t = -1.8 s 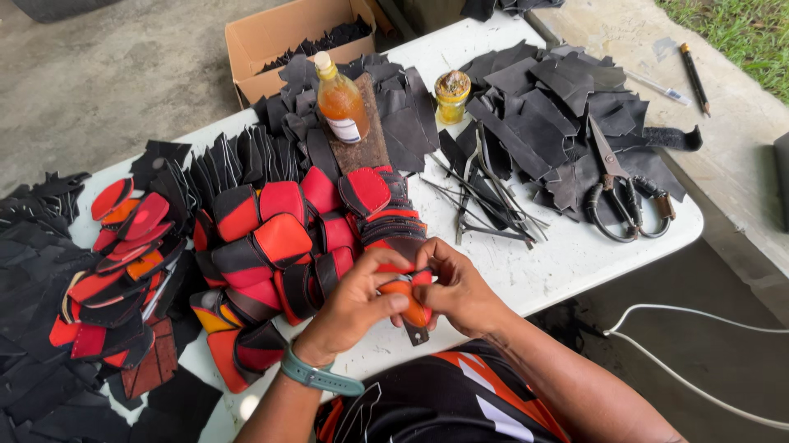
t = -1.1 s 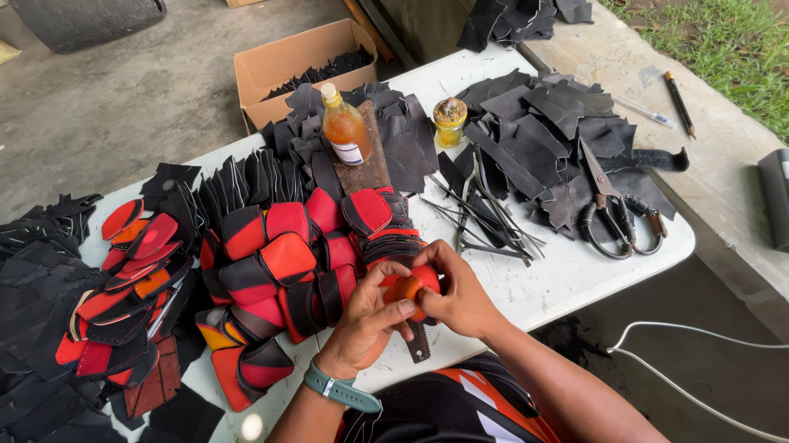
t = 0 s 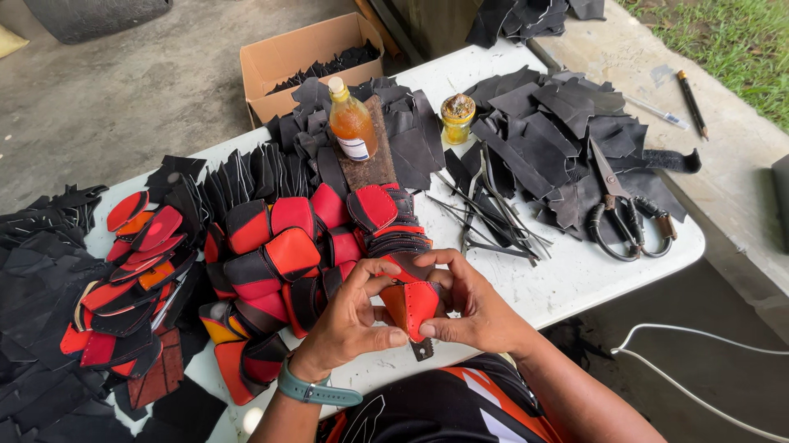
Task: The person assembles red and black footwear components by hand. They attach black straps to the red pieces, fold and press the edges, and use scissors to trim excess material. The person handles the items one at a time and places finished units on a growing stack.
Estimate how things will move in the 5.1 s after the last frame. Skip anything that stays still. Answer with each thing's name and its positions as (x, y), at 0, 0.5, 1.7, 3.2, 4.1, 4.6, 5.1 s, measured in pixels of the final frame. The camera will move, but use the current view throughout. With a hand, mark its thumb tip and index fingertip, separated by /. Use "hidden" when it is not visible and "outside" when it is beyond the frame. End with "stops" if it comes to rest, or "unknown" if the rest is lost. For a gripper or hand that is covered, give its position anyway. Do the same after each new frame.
orange and red stitched leather piece: (411, 308) (451, 282) (453, 300) (439, 341) (471, 342) (484, 259) (439, 213)
bunch of thin black straps: (489, 214) (489, 214) (489, 214) (480, 208) (488, 198) (531, 195) (534, 179)
left hand: (399, 335)/(395, 274) (531, 429)/(505, 352) (474, 315)/(460, 277) (444, 317)/(434, 307) (485, 302)/(485, 296) (494, 214)/(479, 198) (437, 164)/(438, 168)
right hand: (422, 333)/(419, 263) (466, 305)/(464, 253) (468, 303)/(468, 295) (485, 230)/(492, 211) (505, 208)/(507, 204) (520, 207)/(516, 203) (518, 199)/(529, 196)

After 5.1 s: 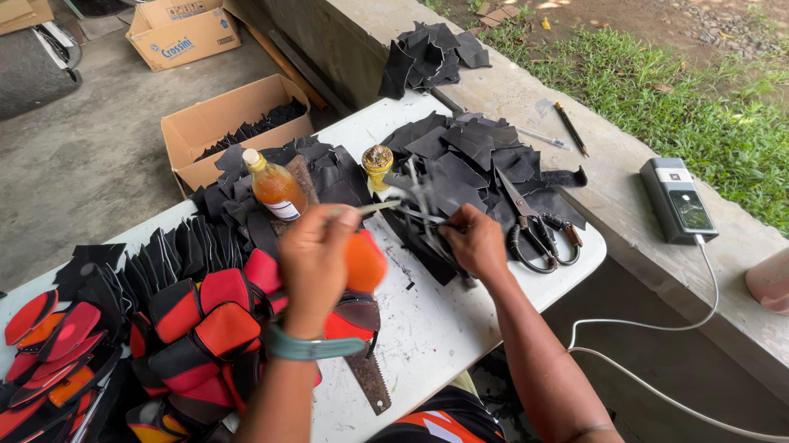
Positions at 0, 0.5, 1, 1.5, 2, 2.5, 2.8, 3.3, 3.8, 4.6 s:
orange and red stitched leather piece: (361, 261) (343, 292) (387, 315) (368, 310) (314, 275) (353, 293) (408, 319) (395, 316) (385, 328) (384, 327)
bunch of thin black straps: (432, 224) (431, 250) stops
thin black strap with grey underside: hidden hidden hidden hidden (364, 246) (452, 203) (433, 236) (411, 243) (406, 253) (402, 270)
thin black strap with grey underside: (376, 207) (370, 243) (392, 260) (392, 263) hidden hidden hidden hidden (399, 290) (397, 285)
left hand: (351, 215)/(354, 217) (343, 229)/(348, 236) (393, 260)/(395, 264) (371, 257)/(375, 259) (290, 230)/(293, 228) (349, 250)/(331, 237) (419, 268)/(414, 264) (401, 268)/(400, 261) (393, 272)/(399, 279) (395, 288)/(396, 286)
right hand: (444, 230)/(453, 226) (463, 236)/(472, 185) (415, 278)/(408, 260) (415, 273)/(407, 260) (438, 268)/(429, 258) (492, 223)/(507, 199) (441, 268)/(441, 226) (424, 294)/(425, 227) (414, 298)/(413, 248) (411, 288)/(409, 255)

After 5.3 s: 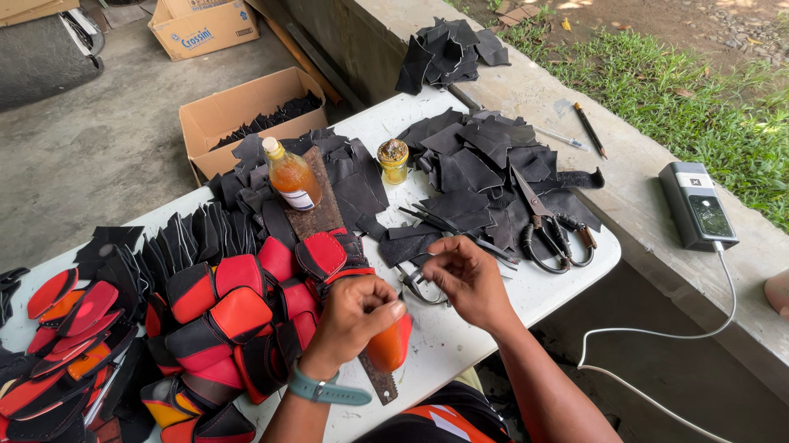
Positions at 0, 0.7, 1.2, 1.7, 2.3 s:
orange and red stitched leather piece: (388, 341) (339, 391) (374, 386) (373, 382) (317, 354)
thin black strap with grey underside: (427, 256) (454, 204) (462, 191) (468, 185) (473, 188)
thin black strap with grey underside: (383, 313) (352, 347) (393, 346) (394, 345) (358, 302)
left hand: (398, 308)/(393, 310) (333, 356)/(329, 358) (382, 347)/(377, 351) (383, 342)/(377, 349) (310, 305)/(315, 303)
right hand: (428, 272)/(431, 252) (483, 208)/(481, 189) (487, 202)/(492, 176) (475, 202)/(485, 190) (402, 336)/(387, 343)

